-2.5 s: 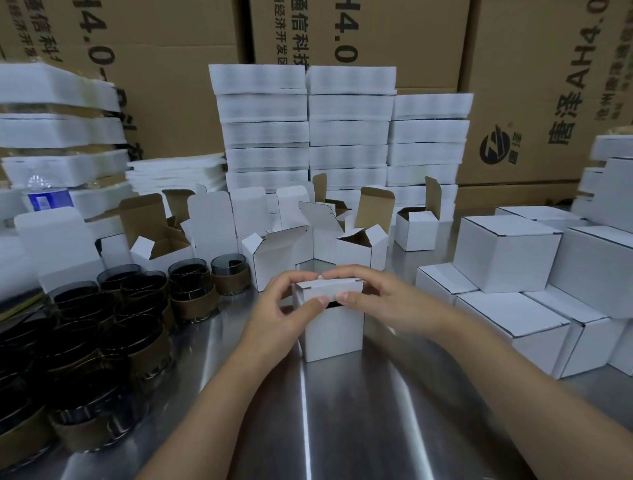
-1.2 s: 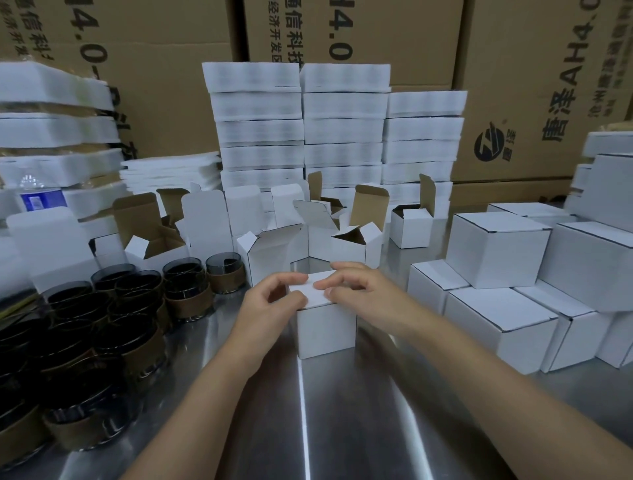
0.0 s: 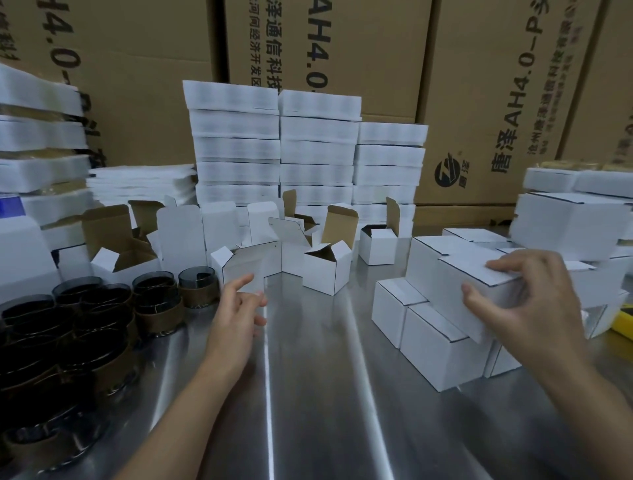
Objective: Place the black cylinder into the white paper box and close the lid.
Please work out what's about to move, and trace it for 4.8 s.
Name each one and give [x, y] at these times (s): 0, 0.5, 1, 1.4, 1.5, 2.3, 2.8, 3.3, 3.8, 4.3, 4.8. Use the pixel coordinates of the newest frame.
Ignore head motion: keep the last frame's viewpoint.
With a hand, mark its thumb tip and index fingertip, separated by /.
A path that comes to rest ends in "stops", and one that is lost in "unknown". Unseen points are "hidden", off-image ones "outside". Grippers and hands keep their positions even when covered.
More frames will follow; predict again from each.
white paper box: [480, 292] [458, 288] stops
white paper box: [378, 244] [378, 244] [370, 245] [373, 247] [373, 248] [383, 256] [384, 231] [385, 200] [351, 217] [321, 256] [282, 291]
left hand: [255, 290]/[257, 271] [280, 313]/[282, 294] [295, 336]/[299, 334] [300, 337]/[304, 330] [299, 336]/[303, 327] [300, 335]/[299, 306] [298, 334]/[299, 306] [299, 334]/[300, 310] [296, 324]/[288, 283] [310, 321]/[265, 254] [296, 309]/[260, 251]
right hand: [466, 288]/[486, 267] [435, 254]/[438, 253] [371, 226]/[374, 225] [371, 249]/[371, 235] [371, 246]/[373, 232] [367, 258]/[377, 259] unknown

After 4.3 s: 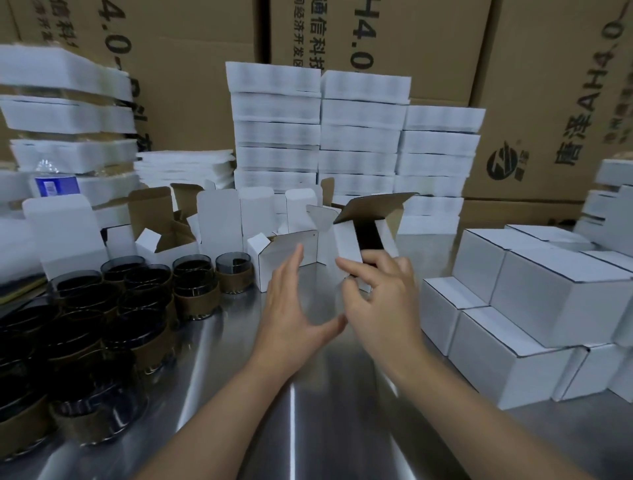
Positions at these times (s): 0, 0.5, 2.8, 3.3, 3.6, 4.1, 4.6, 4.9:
white paper box: [366, 247] [322, 283] hidden hidden hidden [332, 316] stops
black cylinder with brown band: [99, 399] [99, 399] [354, 240] [332, 267] [332, 274] [331, 294] [339, 298] hidden
left hand: [351, 317]/[305, 242] [336, 304]/[300, 239] unknown
right hand: [351, 276]/[335, 256] [316, 298]/[303, 259] [349, 260]/[367, 261] [320, 286]/[338, 275] [321, 289]/[338, 285] [335, 276]/[327, 300] [366, 276]/[359, 284] [346, 287]/[347, 275]

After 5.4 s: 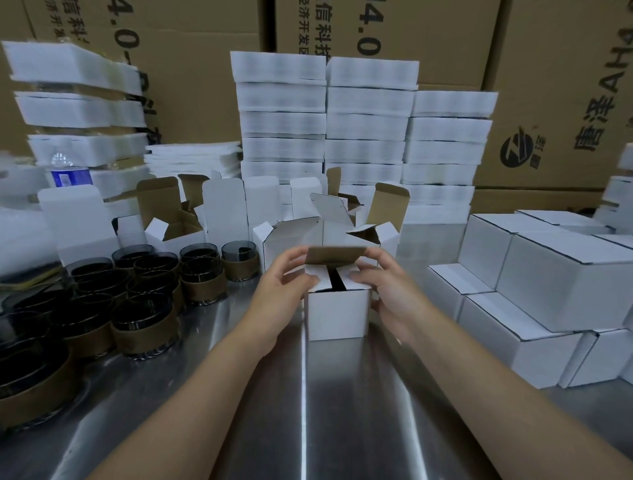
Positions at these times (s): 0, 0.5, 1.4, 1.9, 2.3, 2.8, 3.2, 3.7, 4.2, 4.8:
white paper box: [337, 303] [333, 303] [332, 305] [331, 304] [331, 305] [331, 305] [330, 306] [331, 305] [327, 298] [378, 266]
left hand: [314, 274]/[318, 247] [297, 274]/[321, 277] [332, 288]/[324, 265] [328, 281]/[327, 263] [304, 260]/[325, 263] [304, 274]/[321, 267] [312, 274]/[323, 272] [317, 284]/[323, 275] [326, 279]/[329, 268] [315, 274]/[323, 263]
right hand: [348, 278]/[347, 257] [353, 264]/[344, 274] [330, 292]/[325, 265] [335, 287]/[322, 265] [341, 263]/[322, 264] [335, 274]/[320, 270] [335, 276]/[320, 271] [333, 282]/[320, 275] [310, 291]/[328, 275] [365, 280]/[354, 250]

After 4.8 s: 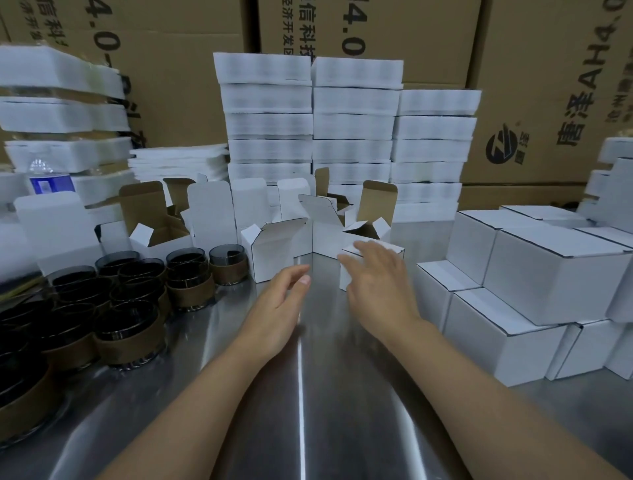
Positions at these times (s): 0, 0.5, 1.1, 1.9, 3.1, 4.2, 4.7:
white paper box: [366, 265] [420, 257] stops
white paper box: [366, 234] [366, 234] [358, 227] [301, 300] [332, 304] hidden hidden
black cylinder with brown band: [130, 335] [130, 335] [130, 335] [130, 335] [130, 335] [132, 334] [181, 272]
left hand: [304, 275]/[312, 264] [304, 278]/[317, 275] [308, 279]/[318, 291] [328, 312]/[311, 247] [344, 320]/[316, 256] unknown
right hand: [354, 280]/[343, 251] [359, 280]/[398, 249] [354, 249]/[372, 211] [317, 294]/[305, 256] [357, 267]/[348, 261] [155, 347]/[148, 305] [170, 296]/[185, 281]

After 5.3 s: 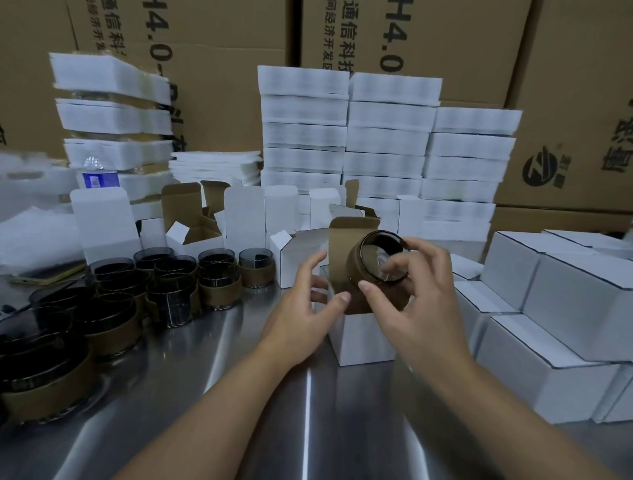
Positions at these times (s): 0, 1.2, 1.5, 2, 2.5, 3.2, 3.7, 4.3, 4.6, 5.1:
black cylinder with brown band: [378, 267] [363, 300] [367, 305] hidden hidden hidden hidden hidden hidden hidden
left hand: [346, 292]/[329, 250] [348, 295]/[336, 258] [319, 266]/[329, 254] [353, 305]/[348, 276] [351, 301]/[344, 264] [327, 292]/[354, 296] [372, 329]/[355, 295] [362, 308]/[364, 285] [361, 306]/[363, 286] [340, 281]/[361, 289]
right hand: [362, 284]/[381, 268] [358, 303]/[372, 321] [409, 262]/[401, 246] [369, 294]/[371, 273] [369, 293]/[374, 265] [380, 292]/[366, 290] [364, 334]/[363, 294] [359, 312]/[361, 285] [360, 310]/[353, 280] [386, 281]/[363, 280]

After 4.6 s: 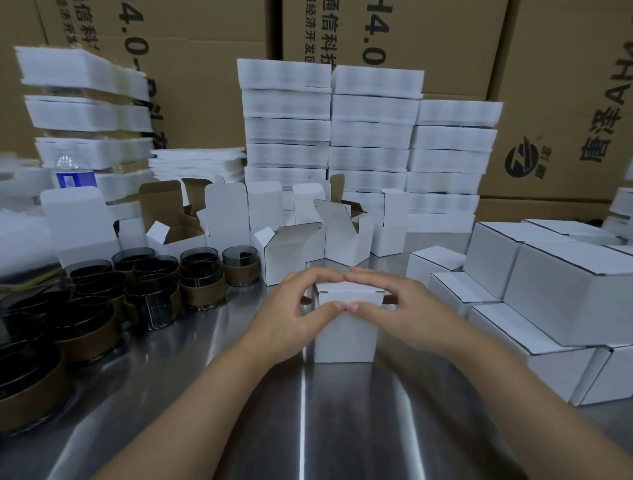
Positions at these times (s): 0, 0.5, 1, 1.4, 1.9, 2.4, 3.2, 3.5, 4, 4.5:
left hand: [343, 300]/[346, 280] [323, 276]/[344, 283] [322, 283]/[343, 283] [320, 287]/[344, 287] [322, 286]/[344, 286] [330, 286]/[327, 258] [333, 296]/[343, 286] [335, 298]/[344, 289] [334, 296]/[330, 257] [328, 299]/[347, 286]
right hand: [343, 304]/[335, 275] [369, 274]/[346, 274] [358, 282]/[347, 276] [356, 285]/[347, 278] [356, 286]/[343, 280] [355, 292]/[341, 286] [344, 299]/[334, 294] [343, 294]/[349, 260] [343, 290]/[339, 269] [341, 288]/[337, 268]

